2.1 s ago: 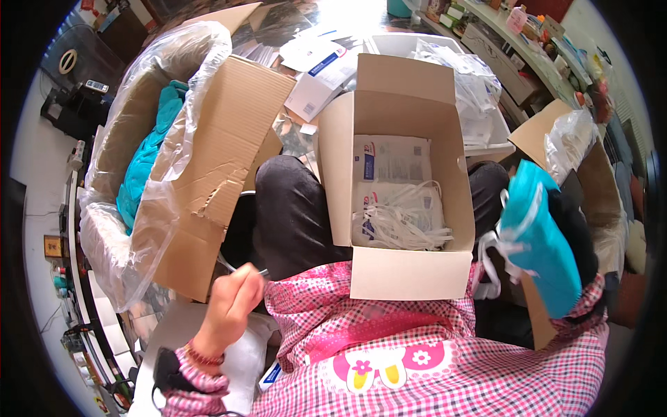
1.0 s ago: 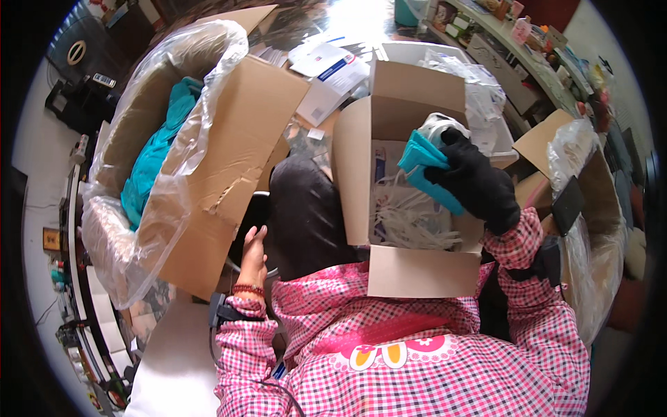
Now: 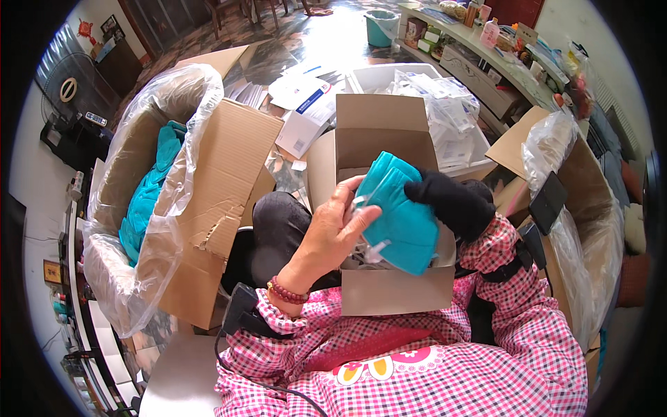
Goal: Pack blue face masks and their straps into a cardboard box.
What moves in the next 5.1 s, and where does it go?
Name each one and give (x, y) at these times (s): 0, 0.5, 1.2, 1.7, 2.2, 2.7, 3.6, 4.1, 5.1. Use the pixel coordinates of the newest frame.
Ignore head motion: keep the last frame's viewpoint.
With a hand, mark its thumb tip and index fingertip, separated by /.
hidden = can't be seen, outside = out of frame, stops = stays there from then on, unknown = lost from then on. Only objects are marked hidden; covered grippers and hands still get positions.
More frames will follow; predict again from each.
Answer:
stack of teal face masks: (398, 213) (378, 184) (406, 234) (444, 232) (401, 274) (445, 207) (419, 185) (421, 185) (396, 187)
left hand: (381, 212)/(366, 179) (360, 174)/(356, 188) (382, 199)/(385, 214) (359, 227)/(377, 243) (354, 200)/(380, 203) (330, 183)/(341, 209) (421, 196)/(412, 160) (406, 211)/(403, 220) (402, 214)/(410, 204)
right hand: (401, 194)/(383, 182) (402, 221)/(393, 186) (410, 220)/(409, 205) (448, 195)/(435, 183) (406, 218)/(386, 203) (474, 203)/(473, 166) (425, 198)/(436, 182) (426, 196)/(431, 172) (428, 205)/(409, 185)

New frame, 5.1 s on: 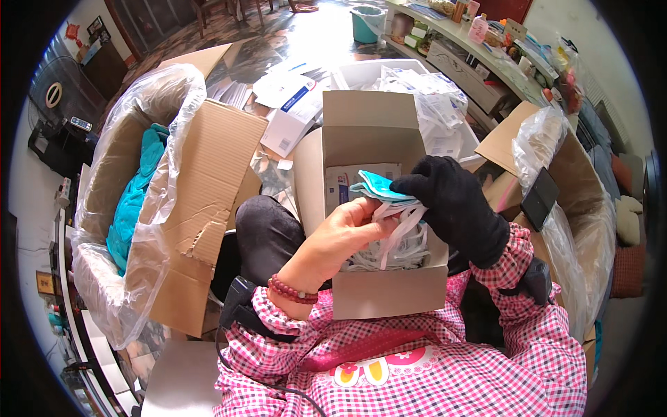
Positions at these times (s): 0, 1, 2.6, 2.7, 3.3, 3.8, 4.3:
stack of teal face masks: (384, 189) (447, 188) (417, 199) (414, 202) (405, 225) (400, 183) (398, 224)
left hand: (391, 217)/(399, 206) (345, 233)/(357, 248) (393, 218)/(389, 221) (397, 213)/(387, 218) (382, 209)/(378, 201) (398, 230)/(384, 213) (376, 200)/(373, 169)
right hand: (417, 206)/(397, 187) (460, 165)/(455, 154) (420, 168)/(422, 169) (423, 164)/(427, 168) (409, 170)/(411, 169) (419, 153)/(413, 143) (397, 186)/(388, 178)

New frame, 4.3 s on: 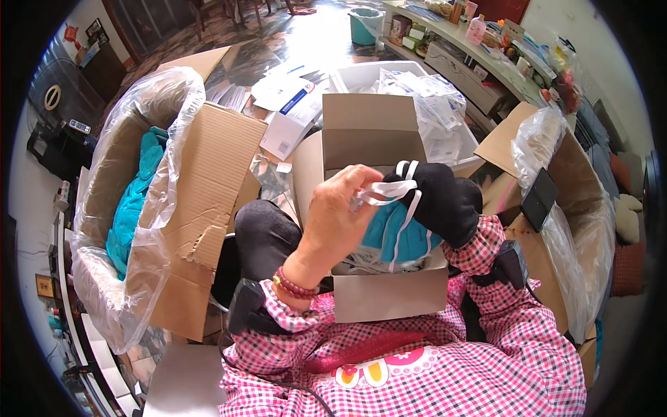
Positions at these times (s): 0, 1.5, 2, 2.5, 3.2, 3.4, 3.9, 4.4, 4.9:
stack of teal face masks: (398, 227) (360, 223) (372, 223) (372, 243) (375, 242) (371, 242) (281, 187) (351, 240) (346, 228)
left hand: (376, 203)/(374, 172) (343, 190)/(340, 160) (368, 205)/(360, 166) (362, 219)/(364, 186) (382, 191)/(362, 198) (377, 185)/(358, 193) (270, 145)/(274, 156) (363, 182)/(346, 189) (359, 172)/(341, 182)
right hand: (397, 189)/(388, 182) (424, 184)/(434, 159) (392, 213)/(407, 158) (392, 217)/(377, 187) (411, 223)/(391, 207) (412, 232)/(399, 224) (418, 275)/(408, 273) (369, 224)/(351, 163) (375, 233)/(363, 220)

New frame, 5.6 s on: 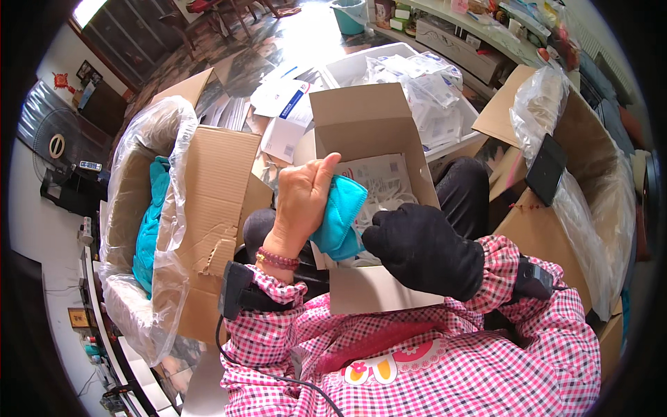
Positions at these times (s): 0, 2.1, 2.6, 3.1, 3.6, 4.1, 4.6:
stack of teal face masks: (340, 217) (349, 219) (329, 219) (311, 226) (311, 212) (321, 215) (270, 210)
left hand: (330, 154)/(327, 172) (329, 169)/(334, 195) (304, 155)/(311, 191) (301, 167)/(308, 193) (281, 154)/(290, 185) (268, 172)/(285, 191) (226, 158)/(250, 176)
right hand: (382, 251)/(379, 246) (390, 213)/(388, 206) (351, 213)/(337, 163) (370, 245)/(352, 236) (382, 234)/(372, 226) (370, 206)/(372, 219) (360, 218)/(360, 180)

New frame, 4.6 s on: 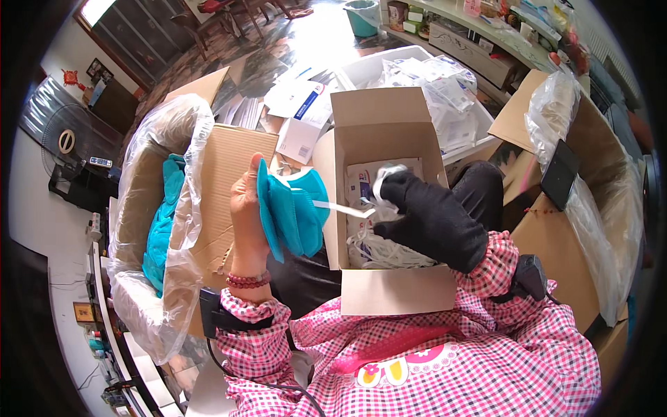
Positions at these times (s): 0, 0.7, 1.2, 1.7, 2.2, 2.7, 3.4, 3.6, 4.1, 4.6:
stack of teal face masks: (292, 212) (346, 233) (140, 184) hidden hidden hidden hidden hidden hidden hidden
bunch of white elastic straps: (381, 246) (381, 246) (381, 246) (378, 235) (394, 215) (432, 130) (375, 193) (385, 196) (391, 123) (584, 98)
left hand: (248, 158)/(272, 177) (322, 177)/(328, 195) (114, 170)/(112, 175) (344, 225)/(320, 196) (356, 236)/(346, 210) (353, 239)/(347, 216) (361, 243)/(360, 223) (364, 244)/(363, 226) (358, 242)/(359, 230) (346, 246)/(350, 237)
right hand: (381, 221)/(382, 184) (389, 187)/(386, 186) (391, 208)/(394, 193) (389, 256)/(369, 214) (386, 198)/(379, 194) (462, 78)/(442, 69) (379, 199)/(384, 195) (373, 207)/(377, 202) (404, 108)/(385, 111) (592, 101)/(576, 88)

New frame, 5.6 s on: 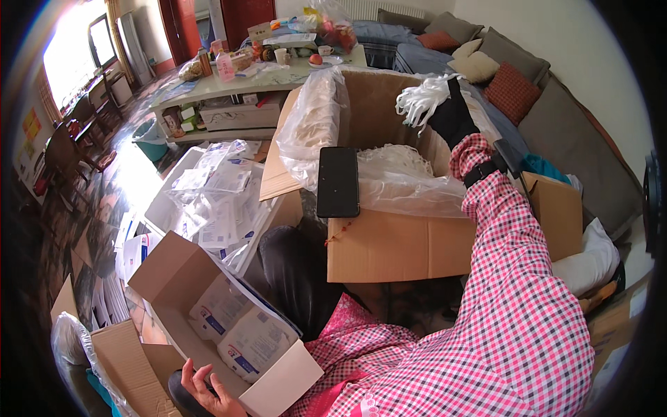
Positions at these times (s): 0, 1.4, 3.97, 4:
white and blue mask packet: (256, 344) (256, 344) (222, 358) (221, 357)
left hand: (211, 374)/(210, 367) (220, 384)/(217, 370) (190, 350)/(185, 350) (187, 349)/(183, 349)
right hand: (422, 96)/(416, 97) (355, 131)/(349, 125) (201, 355)/(200, 339) (200, 355)/(199, 340)

